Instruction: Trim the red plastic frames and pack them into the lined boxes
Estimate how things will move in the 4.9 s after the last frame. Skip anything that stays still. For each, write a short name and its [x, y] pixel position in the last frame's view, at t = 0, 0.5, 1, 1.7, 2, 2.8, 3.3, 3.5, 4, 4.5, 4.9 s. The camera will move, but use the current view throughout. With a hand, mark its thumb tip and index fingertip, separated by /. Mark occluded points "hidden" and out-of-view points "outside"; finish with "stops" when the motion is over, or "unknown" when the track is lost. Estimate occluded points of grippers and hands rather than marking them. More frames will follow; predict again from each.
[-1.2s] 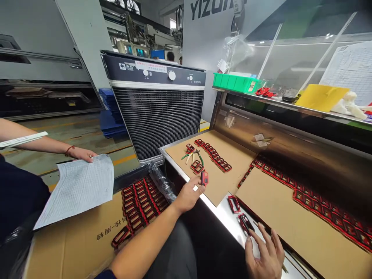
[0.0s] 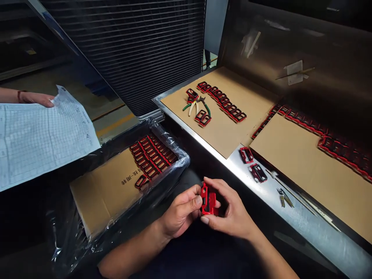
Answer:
red and black plastic frame: [208, 201] [207, 205] [202, 208] [203, 206] [207, 204] [206, 202] [205, 202] [205, 201] [205, 198] [206, 197] [207, 192]
left hand: [204, 198]/[208, 197] [202, 202]/[212, 200] [196, 205]/[208, 208] [197, 206]/[208, 210] [200, 202]/[207, 200] [208, 209]/[201, 217] [206, 212]/[198, 216] [205, 209]/[198, 214] [205, 208]/[200, 212] [206, 210]/[201, 210] [205, 203]/[204, 205]
right hand: [202, 217]/[203, 180] [202, 217]/[204, 183] [197, 218]/[199, 183] [194, 218]/[199, 185] [199, 216]/[202, 185] [204, 222]/[206, 187] [202, 224]/[206, 189] [202, 224]/[206, 189] [202, 219]/[207, 186] [202, 219]/[208, 186] [202, 209]/[211, 181]

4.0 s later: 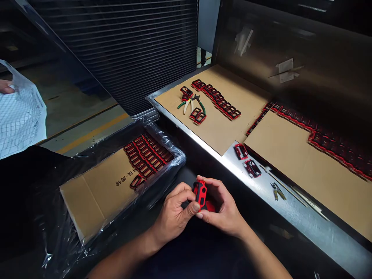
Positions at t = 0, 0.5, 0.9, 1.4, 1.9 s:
red and black plastic frame: [200, 195] [201, 194] [202, 188] [168, 175] [80, 160]
left hand: [200, 205]/[195, 209] [201, 207]/[196, 207] [200, 200]/[200, 202] [164, 179]/[172, 188] [55, 156]/[76, 170]
right hand: [197, 216]/[202, 182] [197, 215]/[203, 183] [197, 206]/[206, 178] [191, 123]/[196, 114] [195, 131]/[192, 127]

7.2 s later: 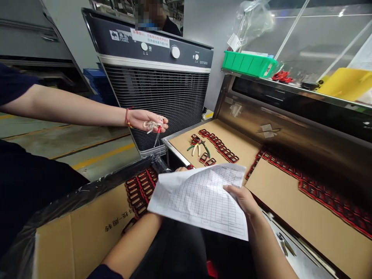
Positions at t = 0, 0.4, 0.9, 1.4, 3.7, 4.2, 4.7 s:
red and black plastic frame: hidden [201, 170] [213, 164] stops
white printed paper form: [202, 198] [208, 235] [210, 239] [206, 243] [161, 235] [187, 241] [175, 232]
red pen: [158, 135] [158, 135] [158, 135] [158, 135] hidden hidden [253, 211]
left hand: [188, 174]/[188, 173] [199, 174]/[202, 166] [217, 171]/[215, 168] [205, 211]/[201, 204] [143, 227]/[149, 219] [153, 222]/[156, 218] [146, 220]/[148, 212]
right hand: [223, 185]/[222, 183] [230, 208]/[227, 209] [235, 216]/[230, 216] [225, 226]/[221, 224] unknown

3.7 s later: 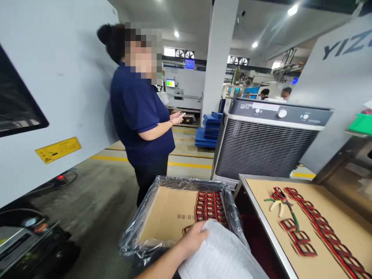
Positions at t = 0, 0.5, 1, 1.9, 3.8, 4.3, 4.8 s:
red and black plastic frame: [306, 248] [306, 248] [306, 248] [306, 248] [310, 242] [310, 247] [309, 261]
white printed paper form: [221, 256] outside [237, 266] outside hidden hidden hidden
left hand: [213, 233]/[215, 232] [221, 235]/[221, 236] [222, 227]/[220, 224] [230, 233]/[229, 234] [314, 252]/[307, 235] [310, 252]/[300, 238] [307, 269]/[300, 253]

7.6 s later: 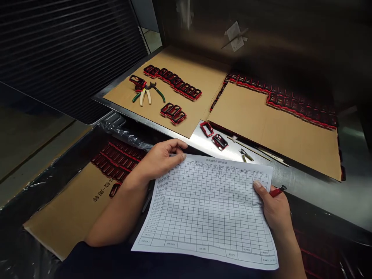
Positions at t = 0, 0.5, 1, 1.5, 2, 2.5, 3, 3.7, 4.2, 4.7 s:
white printed paper form: [208, 211] [206, 209] [204, 208] [209, 206] [209, 204] [208, 201] [207, 197] [213, 199] [214, 201] [215, 202]
red pen: [276, 192] [274, 190] [270, 189] [270, 189] [269, 188] [270, 188] [270, 186] [277, 188] stops
left hand: [186, 156]/[187, 150] [186, 156]/[186, 150] [185, 157]/[185, 150] [175, 162]/[175, 157] [179, 160]/[176, 165] [178, 157]/[177, 161] [178, 155]/[177, 159] [177, 157]/[175, 163] [179, 157]/[178, 163] [179, 157]/[178, 165]
right hand: [252, 180]/[247, 182] [252, 179]/[245, 178] [249, 179]/[242, 179] [249, 177]/[242, 178] [248, 178]/[242, 179] [250, 177]/[243, 178] [250, 176]/[243, 175] [252, 178]/[250, 180] stops

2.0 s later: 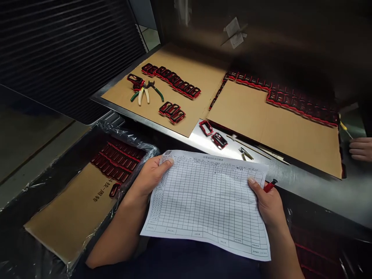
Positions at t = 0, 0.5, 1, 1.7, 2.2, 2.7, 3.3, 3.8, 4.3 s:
white printed paper form: [208, 203] [207, 200] [206, 196] [212, 198] [213, 200] [214, 201] [214, 202] [213, 200] [218, 201]
red pen: [269, 187] [270, 187] [270, 185] [277, 187] [277, 186] [276, 186] [275, 185] [272, 186] [270, 186]
left hand: [178, 159]/[175, 164] [177, 156]/[175, 161] [177, 155]/[176, 158] [175, 156]/[174, 163] [177, 156]/[177, 162] [177, 157]/[177, 164] [177, 155]/[175, 166] [175, 155]/[179, 163] [180, 166]/[184, 170]
right hand: [248, 177]/[242, 177] [250, 176]/[242, 176] [249, 174]/[242, 174] [252, 177]/[250, 178] [252, 175]/[250, 178] [252, 175]/[250, 179] [250, 176]/[249, 179] [249, 178]/[246, 179] [248, 178]/[245, 179]

